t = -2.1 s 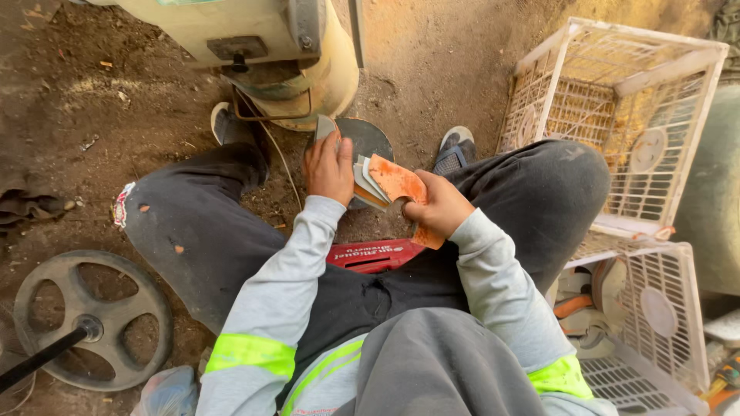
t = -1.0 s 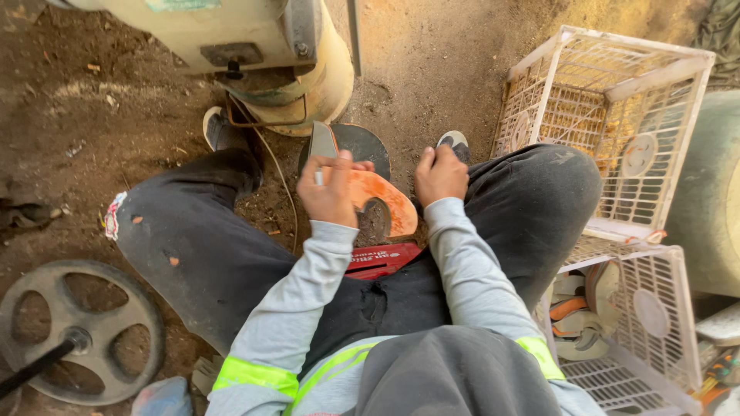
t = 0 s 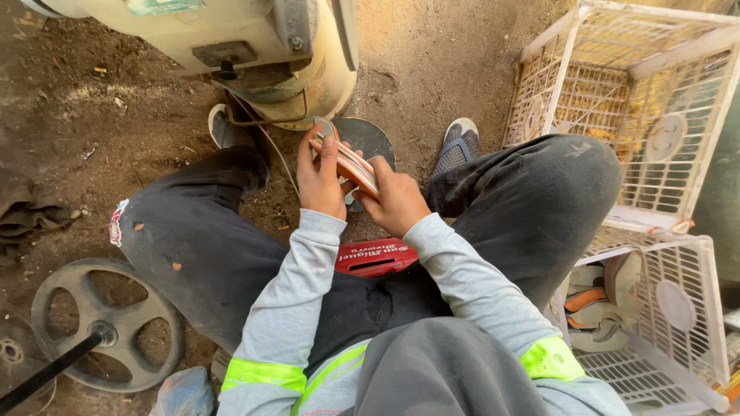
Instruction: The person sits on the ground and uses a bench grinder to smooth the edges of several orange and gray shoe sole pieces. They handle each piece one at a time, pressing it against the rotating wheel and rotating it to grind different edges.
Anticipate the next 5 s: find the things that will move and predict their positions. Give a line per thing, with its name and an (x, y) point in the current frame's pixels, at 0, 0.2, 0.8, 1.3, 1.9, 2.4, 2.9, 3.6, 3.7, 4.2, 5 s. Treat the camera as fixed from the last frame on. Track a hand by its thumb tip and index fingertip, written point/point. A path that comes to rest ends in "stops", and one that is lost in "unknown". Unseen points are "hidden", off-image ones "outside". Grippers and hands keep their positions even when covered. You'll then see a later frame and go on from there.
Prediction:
stack of orange sole pieces: (350, 165) (338, 163) (347, 168) (367, 156) (372, 154) (366, 157) (386, 172) stops
gray curved sole piece: (326, 128) (326, 128) (326, 128) (326, 128) (325, 164) (308, 164) (349, 171) (363, 80) (367, 65) (369, 90) (362, 66)
left hand: (324, 142)/(320, 130) (315, 134)/(320, 123) (328, 147)/(329, 135) (347, 148)/(337, 140) (335, 173)/(311, 147) (315, 168)/(293, 148) (342, 171)/(295, 143) (380, 131)/(386, 129) (379, 118)/(385, 119) (378, 148)/(373, 136) (380, 133)/(380, 128)
right hand: (353, 194)/(367, 164) (353, 192)/(349, 148) (353, 200)/(349, 148) (378, 173)/(387, 152) (374, 160)/(379, 143) (362, 153)/(369, 142) (377, 161)/(382, 153) (383, 65)/(365, 40) (385, 52)/(362, 20) (400, 67)/(373, 52) (390, 65)/(364, 33)

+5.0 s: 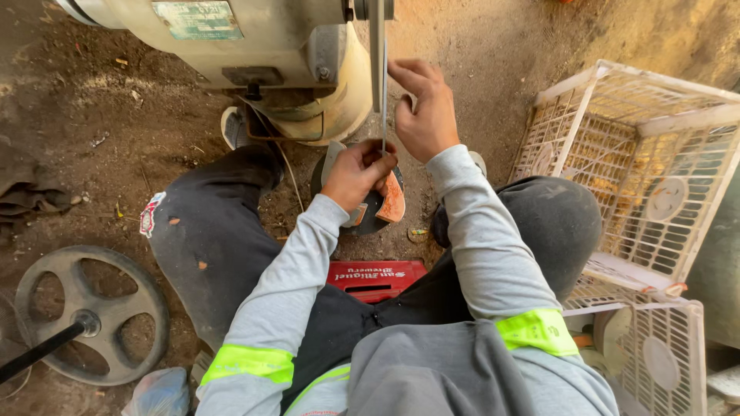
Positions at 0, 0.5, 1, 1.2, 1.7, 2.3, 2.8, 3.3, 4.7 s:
gray curved sole piece: (385, 104) (383, 87) (403, 132) (388, 96) (383, 109) (387, 88) (385, 113) (403, 123) (385, 89)
left hand: (394, 163)/(394, 158) (391, 133)/(395, 142) (394, 181)/(386, 169) (395, 150)/(399, 150) (387, 160)/(391, 168) (394, 142)/(398, 148) (389, 165)/(391, 172) (399, 178)/(398, 165) (392, 144)/(396, 147)
right hand: (411, 102)/(390, 71) (408, 84)/(389, 47) (430, 112)/(410, 101) (413, 93)/(396, 59) (400, 118)/(385, 78) (409, 98)/(392, 55) (400, 127)/(385, 82) (423, 111)/(409, 91) (402, 94)/(385, 51)

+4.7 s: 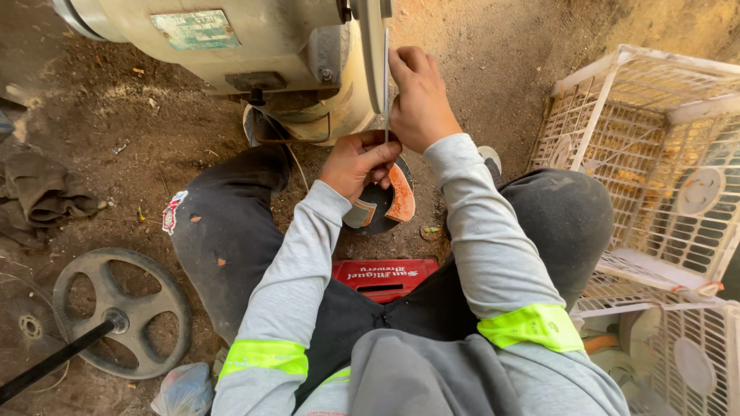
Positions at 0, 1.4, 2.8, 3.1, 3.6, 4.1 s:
gray curved sole piece: (386, 90) (402, 123) (379, 120) (383, 152) (381, 115) (392, 153)
left hand: (395, 147)/(399, 150) (423, 180)/(406, 154) (401, 171)/(399, 162) (400, 204)/(382, 183) (405, 162)/(393, 149) (404, 204)/(378, 170)
right hand: (405, 95)/(385, 50) (428, 94)/(412, 83) (404, 113)/(381, 82) (408, 138)/(387, 127) (399, 95)/(381, 71) (424, 146)/(408, 142)

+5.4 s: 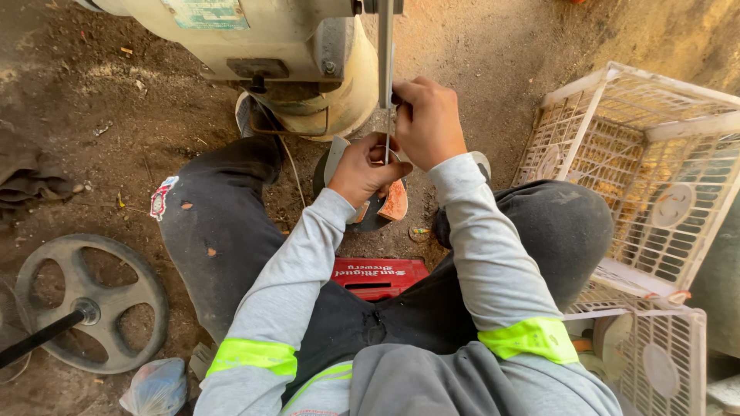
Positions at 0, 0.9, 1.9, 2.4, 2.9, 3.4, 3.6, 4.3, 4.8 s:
gray curved sole piece: (388, 121) (417, 118) (429, 153) (403, 91) (395, 111) (424, 137) (420, 92) (406, 156) (401, 169)
gray curved sole piece: (335, 159) (335, 159) (335, 159) (335, 159) (335, 159) (335, 159) (335, 159) (335, 159) (345, 177)
left hand: (406, 171)/(397, 155) (429, 179)/(408, 155) (393, 186)/(386, 156) (402, 155)/(408, 141) (396, 175)/(399, 167) (412, 192)/(400, 168) (414, 150)/(419, 145) (381, 195)/(375, 204) (352, 158)/(326, 128)
right hand: (407, 106)/(393, 91) (417, 137)/(432, 127) (478, 128)/(454, 116) (424, 110)/(405, 66) (414, 135)/(394, 90) (445, 135)/(427, 119) (435, 114)/(417, 66) (445, 146)/(444, 118) (419, 170)/(413, 163)

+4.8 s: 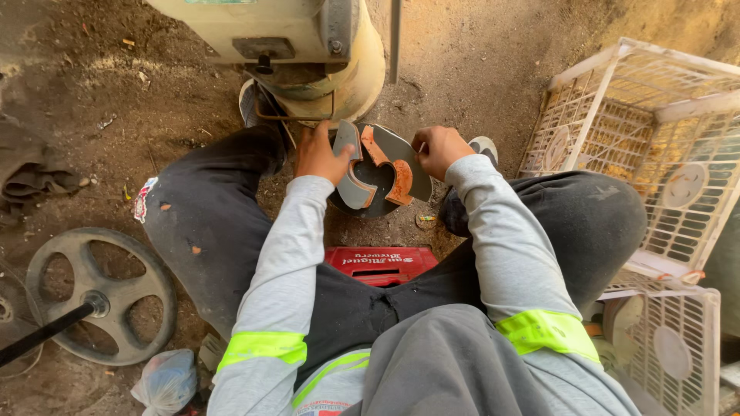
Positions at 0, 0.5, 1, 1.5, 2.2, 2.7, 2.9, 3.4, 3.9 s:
gray curved sole piece: (402, 155) (388, 153) (441, 169) stops
gray curved sole piece: (346, 162) (349, 161) (394, 136) (431, 94) (421, 114) (420, 68) (425, 100) (418, 48) (434, 86)
left hand: (352, 145)/(324, 114) (349, 167)/(334, 133) (391, 166)/(384, 145) (427, 159)/(419, 133) (406, 166)/(392, 134) (418, 143)/(415, 118) (420, 162)/(409, 130) (410, 124)/(412, 111) (418, 157)/(406, 126)
right hand: (421, 156)/(414, 150) (408, 159)/(402, 149) (388, 137)/(392, 138) (428, 84)/(420, 74) (444, 102)/(414, 95) (433, 82)/(410, 49) (445, 100)/(420, 89) (422, 79)/(404, 27) (446, 96)/(425, 74)

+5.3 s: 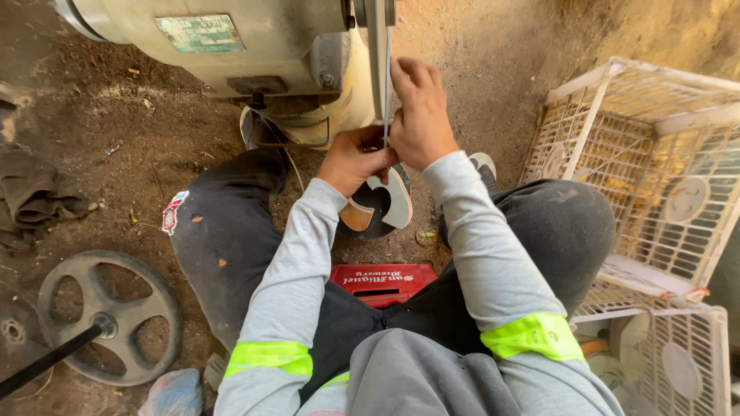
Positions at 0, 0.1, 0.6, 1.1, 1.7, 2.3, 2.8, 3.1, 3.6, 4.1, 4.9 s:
gray curved sole piece: (387, 92) (389, 100) (410, 145) (392, 106) (406, 170) (408, 147) (387, 115) (387, 144) (385, 131) (390, 119) (391, 137)
left hand: (401, 152)/(401, 138) (400, 166)/(400, 153) (395, 198)/(380, 170) (407, 159)/(405, 151) (432, 231)/(399, 210) (416, 202)/(401, 168) (395, 162)/(404, 148) (400, 190)/(377, 158) (396, 175)/(402, 157) (403, 166)/(407, 149) (403, 185)/(391, 158)
right hand: (409, 108)/(390, 56) (407, 126)/(391, 74) (437, 149)/(426, 141) (417, 126)/(401, 81) (424, 205)/(419, 159) (443, 109)/(430, 97) (415, 117)/(391, 75) (429, 138)/(405, 136) (409, 123)/(385, 96) (414, 108)/(392, 84) (427, 119)/(404, 107)

